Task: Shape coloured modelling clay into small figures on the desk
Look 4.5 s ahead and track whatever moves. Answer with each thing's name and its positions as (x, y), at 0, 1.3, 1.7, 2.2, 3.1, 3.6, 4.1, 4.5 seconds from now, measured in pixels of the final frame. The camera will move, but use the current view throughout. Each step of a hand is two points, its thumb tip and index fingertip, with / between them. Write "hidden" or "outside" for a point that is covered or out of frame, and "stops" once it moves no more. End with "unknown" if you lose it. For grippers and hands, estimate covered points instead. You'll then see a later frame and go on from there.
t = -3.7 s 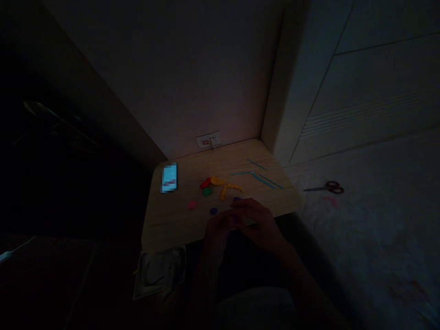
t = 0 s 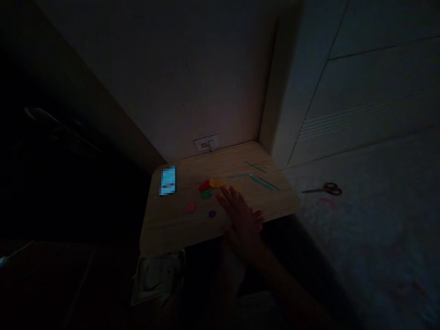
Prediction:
tiny purple clay piece: hidden (237, 218) (234, 215) (248, 202) (241, 208) hidden hidden hidden
left hand: (228, 220)/(243, 207) (235, 218)/(238, 213) (232, 215)/(235, 212) (238, 208)/(235, 200) (237, 213)/(234, 202) (238, 213)/(232, 202) (241, 211)/(232, 199) (232, 209)/(237, 201)
right hand: (216, 227)/(217, 197) (237, 220)/(232, 213) (238, 216)/(234, 212) (249, 201)/(245, 197) (243, 206)/(236, 204) (243, 206)/(239, 205) (248, 202)/(244, 200) (252, 200)/(247, 201)

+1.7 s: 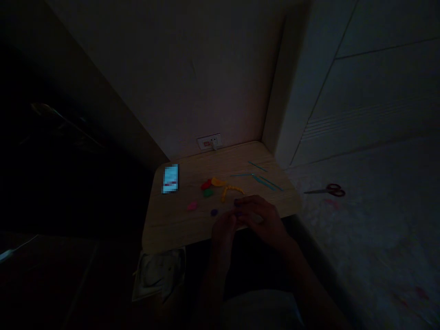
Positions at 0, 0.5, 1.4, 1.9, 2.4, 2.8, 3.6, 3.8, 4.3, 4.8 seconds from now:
small purple clay lump: (214, 213) (214, 213) (214, 213) (214, 213) (214, 213) (214, 213) (214, 213) (214, 213) (223, 209) (230, 214)
tiny purple clay piece: (236, 214) (250, 202) (243, 207) hidden hidden hidden hidden hidden hidden hidden
left hand: (234, 214)/(237, 212) (240, 207)/(236, 200) (239, 212)/(236, 201) (240, 212)/(234, 201) (243, 210)/(234, 198) (234, 208)/(239, 201) (226, 212)/(224, 204) (217, 214)/(215, 206) (223, 212)/(217, 206) (234, 215)/(235, 215)
right hand: (240, 215)/(237, 211) (251, 201)/(247, 197) (245, 206)/(239, 203) (245, 206)/(242, 204) (251, 201)/(246, 200) (254, 199)/(250, 200) (241, 207)/(242, 198) (239, 206)/(239, 199) (235, 212)/(234, 202) (234, 218)/(227, 211)

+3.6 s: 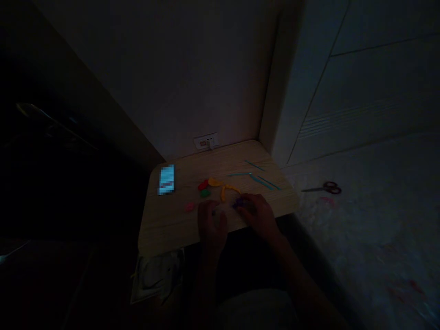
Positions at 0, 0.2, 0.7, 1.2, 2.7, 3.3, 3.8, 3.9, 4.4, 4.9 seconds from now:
small purple clay lump: (213, 214) (211, 213) (220, 209) (227, 214) hidden hidden hidden hidden (208, 210) (208, 210)
tiny purple clay piece: hidden hidden hidden hidden (252, 204) (233, 214) (230, 216) (224, 216) (224, 216) (226, 221)
left hand: (223, 212)/(221, 204) (215, 214)/(212, 206) (220, 212)/(214, 206) (231, 216)/(233, 215) (210, 214)/(211, 206) (232, 221)/(233, 209) (218, 217)/(224, 210) (215, 215)/(218, 211) (216, 211)/(221, 211) (231, 218)/(226, 204)
right hand: (239, 206)/(239, 197) (236, 206)/(237, 199) (232, 212)/(231, 201) (231, 218)/(224, 211) (249, 201)/(248, 197) (233, 210)/(229, 219) (230, 218)/(217, 217) (232, 214)/(220, 208) (230, 219)/(227, 210) (230, 225)/(220, 214)

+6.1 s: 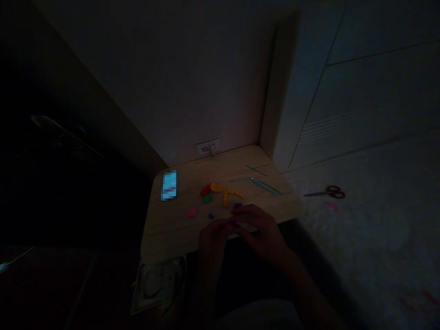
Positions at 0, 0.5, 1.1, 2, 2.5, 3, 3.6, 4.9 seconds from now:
tiny purple clay piece: (232, 225) (231, 225) (234, 225) (236, 223) (226, 225) (222, 220) (227, 224) (243, 215)
left hand: (234, 223)/(233, 225) (230, 222)/(236, 228) (229, 222)/(236, 223) (236, 228)/(238, 218) (231, 225)/(226, 222) (221, 223)/(216, 218) (228, 225)/(217, 221) (242, 225)/(241, 220)
right hand: (235, 228)/(229, 221) (234, 228)/(230, 226) (251, 206)/(243, 227) (235, 220)/(231, 235) (242, 213)/(230, 229) (247, 207)/(241, 222) (247, 208)/(243, 223) (252, 204)/(245, 207)

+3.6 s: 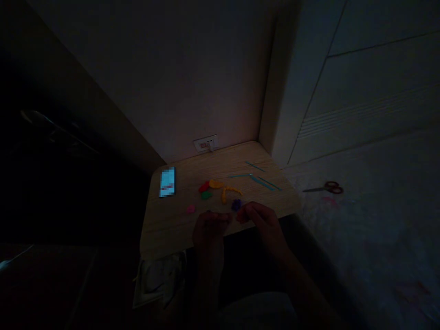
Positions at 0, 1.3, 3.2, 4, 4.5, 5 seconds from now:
tiny purple clay piece: (225, 220) (241, 211) hidden hidden hidden hidden
left hand: (226, 221)/(215, 217) (241, 221)/(239, 216) (215, 210)/(244, 199) (217, 212)/(239, 197) (225, 222)/(235, 200) (232, 214)/(248, 209)
right hand: (245, 204)/(241, 219) (251, 200)/(243, 203) (195, 280)/(185, 235) (201, 274)/(191, 234) (218, 262)/(211, 211) (250, 208)/(241, 192)

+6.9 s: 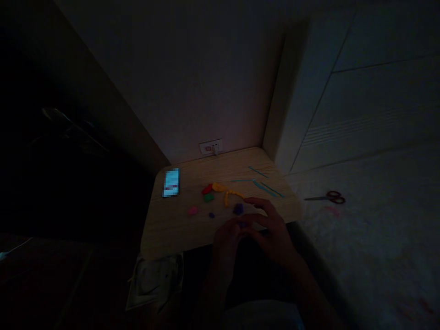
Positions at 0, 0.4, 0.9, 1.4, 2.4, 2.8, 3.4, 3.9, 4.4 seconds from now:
tiny purple clay piece: (243, 224) (243, 229) (261, 203) (256, 207) (247, 213) hidden hidden hidden hidden
left hand: (240, 224)/(245, 221) (243, 228)/(246, 224) (241, 218)/(236, 208) (242, 213)/(241, 204) (243, 218)/(239, 210) (245, 220)/(237, 213) (247, 221)/(236, 215) (240, 218)/(232, 210) (238, 218)/(231, 210)
right hand: (244, 227)/(238, 219) (243, 229)/(236, 222) (261, 205)/(258, 198) (256, 208)/(255, 205) (250, 213)/(246, 213) (249, 213)/(245, 214) (250, 214)/(240, 213) (249, 213)/(246, 207) (250, 208)/(245, 206)

